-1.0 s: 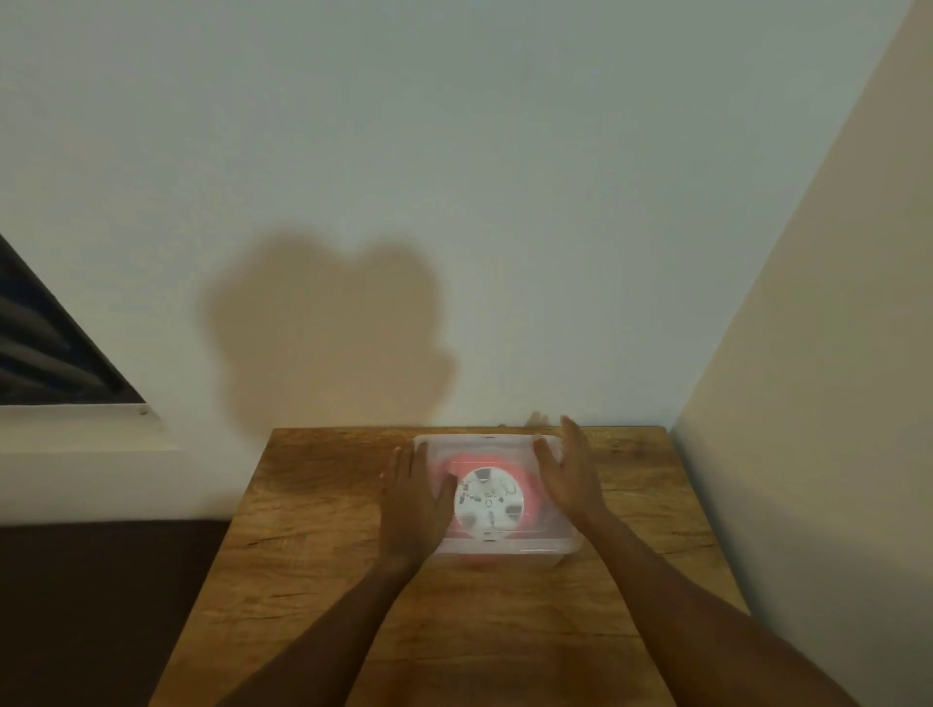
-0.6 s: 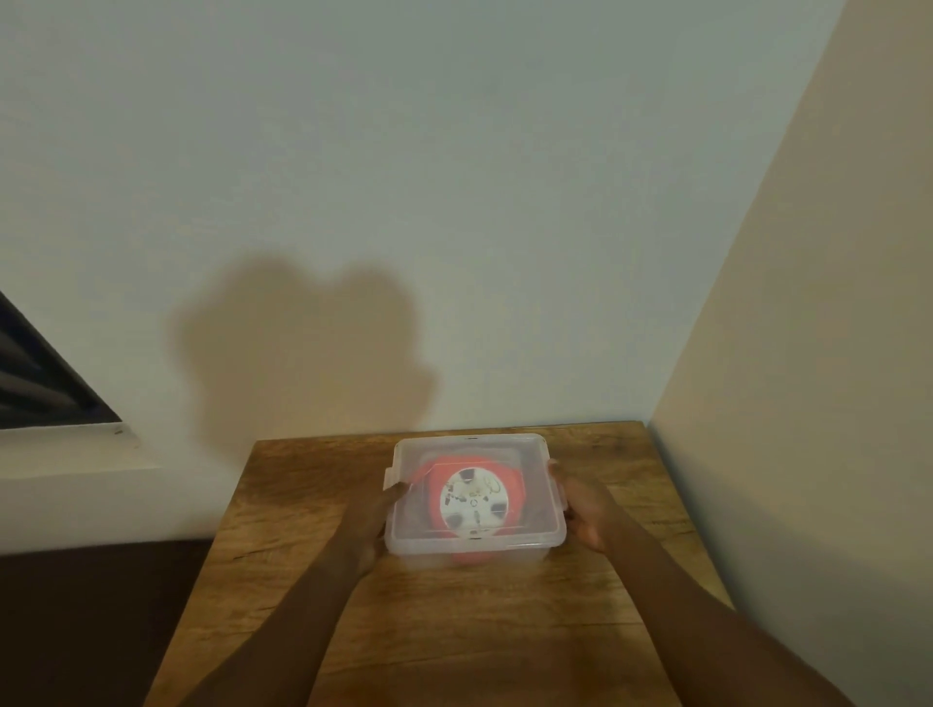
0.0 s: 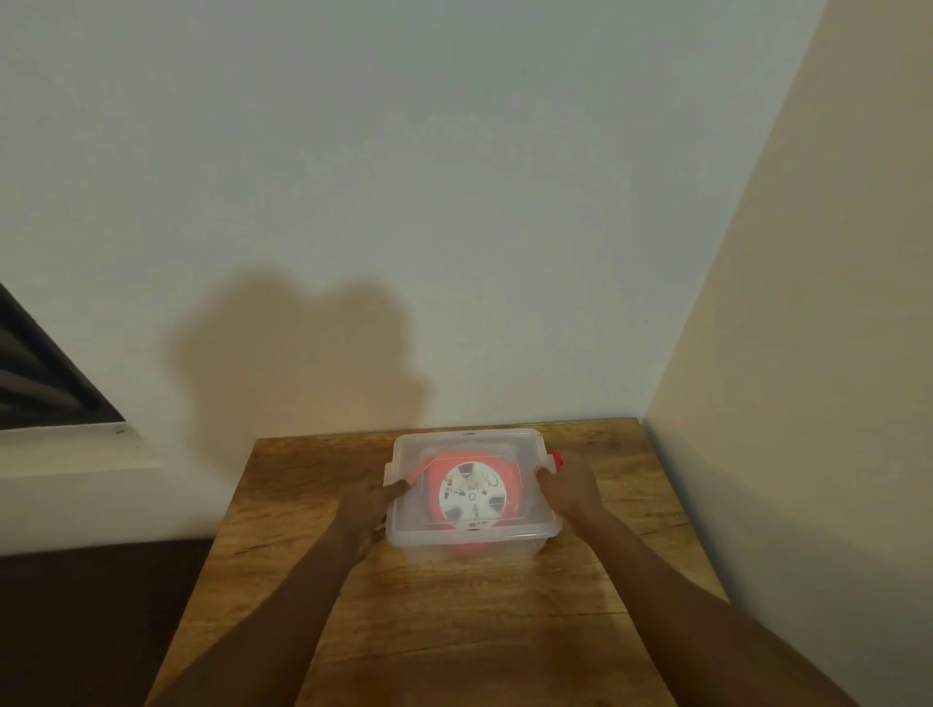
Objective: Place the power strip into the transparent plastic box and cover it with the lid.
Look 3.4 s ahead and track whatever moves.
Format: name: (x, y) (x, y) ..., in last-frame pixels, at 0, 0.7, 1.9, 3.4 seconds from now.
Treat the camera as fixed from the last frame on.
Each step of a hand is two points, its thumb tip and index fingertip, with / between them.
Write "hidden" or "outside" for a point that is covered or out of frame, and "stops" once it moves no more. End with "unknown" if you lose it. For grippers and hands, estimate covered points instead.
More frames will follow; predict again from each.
transparent lidded plastic box containing a red power strip: (471, 493) (468, 495) (496, 481) (599, 432)
left hand: (415, 486)/(404, 487) (413, 490)/(395, 473) (437, 469)/(440, 457) (548, 417)/(512, 403)
right hand: (540, 469)/(544, 460) (543, 467)/(545, 459) (564, 468)/(562, 453) (657, 414)/(665, 413)

